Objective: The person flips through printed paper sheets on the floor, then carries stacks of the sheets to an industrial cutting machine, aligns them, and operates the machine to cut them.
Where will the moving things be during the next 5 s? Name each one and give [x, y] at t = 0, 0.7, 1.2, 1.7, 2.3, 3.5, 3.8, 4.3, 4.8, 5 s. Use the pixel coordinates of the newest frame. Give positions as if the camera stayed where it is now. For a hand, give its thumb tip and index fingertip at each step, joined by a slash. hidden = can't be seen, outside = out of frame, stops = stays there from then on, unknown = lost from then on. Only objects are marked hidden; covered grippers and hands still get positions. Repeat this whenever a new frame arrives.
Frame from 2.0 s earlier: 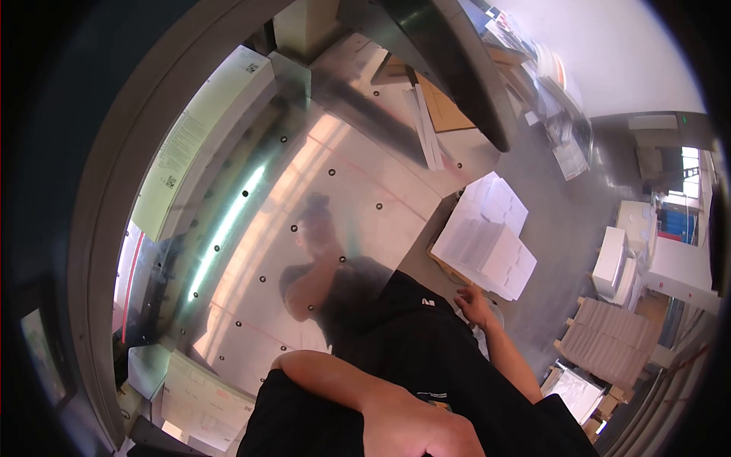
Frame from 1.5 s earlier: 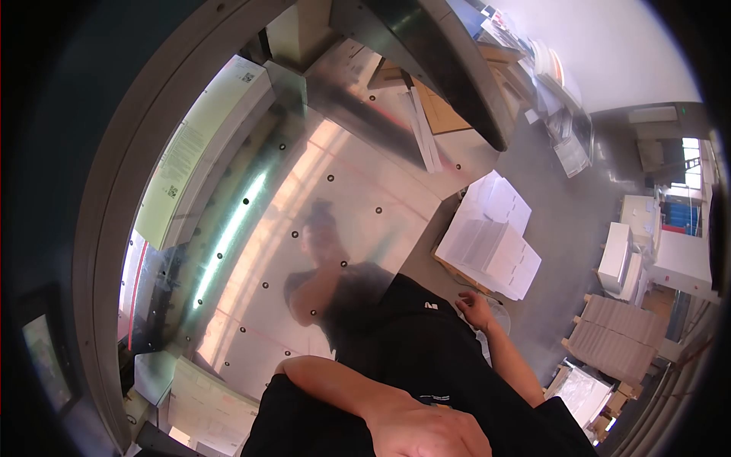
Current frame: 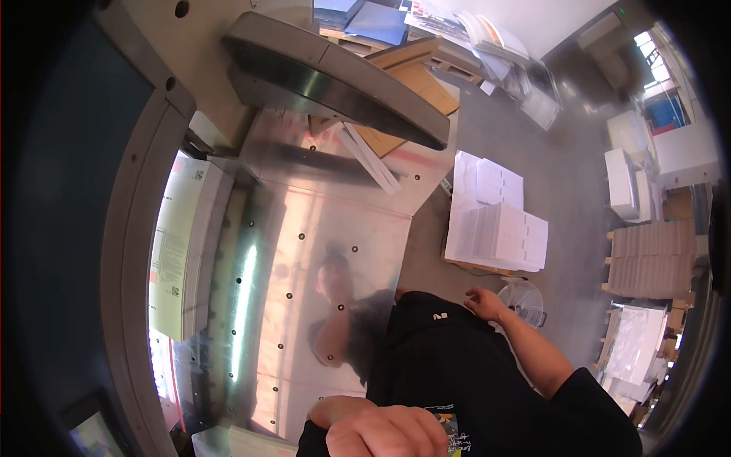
left hand: outside [366, 421]/[382, 428] [346, 278]/[355, 269] [430, 308]/[436, 301] [458, 364]/[463, 352] [516, 229]/[510, 227] [497, 96]/[485, 84] [460, 97]/[457, 85] [447, 187]/[442, 185] [443, 199]/[438, 197]
right hand: [466, 303]/[470, 295] [468, 302]/[471, 294] [466, 303]/[468, 295] [464, 303]/[466, 295] [464, 295]/[465, 287] [488, 242]/[489, 237] [508, 188]/[507, 190] [494, 184]/[491, 189] [488, 169]/[491, 165] [484, 161]/[487, 154]

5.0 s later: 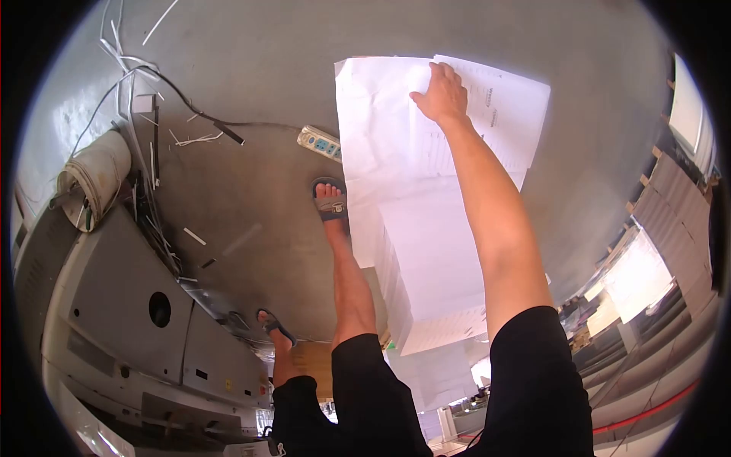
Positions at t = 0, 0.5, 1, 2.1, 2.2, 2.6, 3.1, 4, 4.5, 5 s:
thin stack of white printed sheets: [480, 120] [476, 115] [478, 115] [521, 206] [515, 242] outside outside outside outside outside
right hand: [423, 92]/[437, 63] [414, 96]/[440, 72] [423, 102]/[438, 78] [547, 282]/[546, 267] [540, 352]/[537, 331] outside outside outside outside outside

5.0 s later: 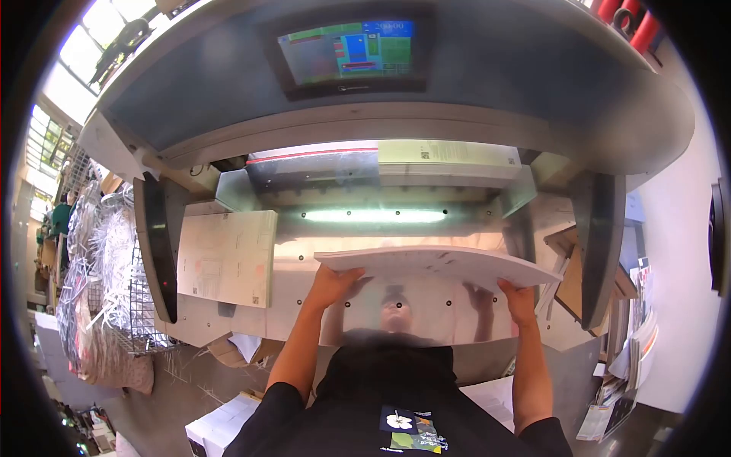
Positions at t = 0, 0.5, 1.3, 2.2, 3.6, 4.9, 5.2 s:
thin stack of white printed sheets: [434, 259] [440, 219] [460, 156] [455, 153] [438, 154] [442, 155] [449, 153]
left hand: [360, 267]/[360, 259] [366, 227]/[361, 220] [378, 144]/[383, 149] [379, 162]/[371, 159] [402, 157]/[403, 167] [397, 149]/[399, 148] [399, 148]/[404, 163]
right hand: [502, 278]/[504, 269] [499, 223]/[497, 215] [465, 163]/[467, 158] [432, 160]/[432, 162] [424, 154]/[418, 159] [456, 150]/[461, 149] [462, 144]/[458, 152]

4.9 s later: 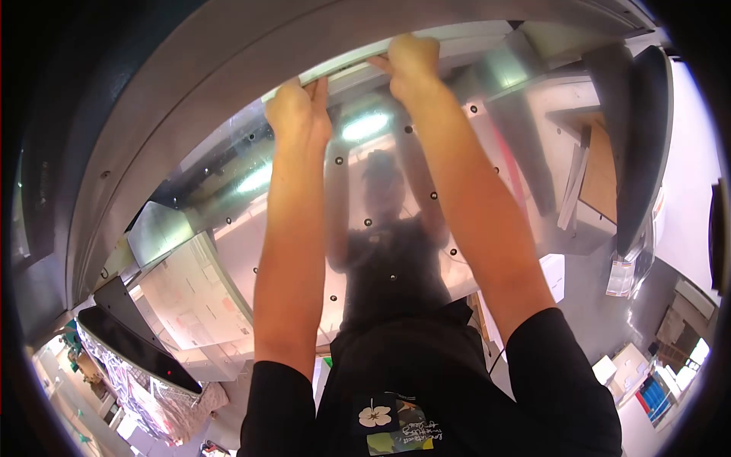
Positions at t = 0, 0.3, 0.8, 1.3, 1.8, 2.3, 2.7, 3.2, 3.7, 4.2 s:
thin stack of white printed sheets: [371, 53] [384, 47] [373, 53] [385, 47] [371, 54] [371, 54] [371, 54] hidden hidden hidden
printed sheet with QR codes: [188, 297] [188, 297] [188, 297] [188, 297] [188, 297] [188, 305] [282, 223] [386, 69] [376, 40] [376, 34]
left hand: [290, 77]/[295, 71] [290, 78]/[313, 90] [281, 103]/[311, 104] [296, 81]/[284, 76] [227, 260]/[192, 273] [221, 282]/[222, 281] [328, 208]/[304, 196] [307, 173]/[252, 157] [299, 97]/[269, 90] [298, 96]/[266, 90]
right hand: [393, 33]/[401, 28] [402, 24]/[398, 34] [386, 41]/[379, 47] [393, 27]/[393, 26] [400, 32]/[407, 27] [337, 221]/[331, 197] [349, 250]/[351, 234] [466, 62]/[466, 63] [461, 25]/[457, 25] [468, 84]/[470, 83]

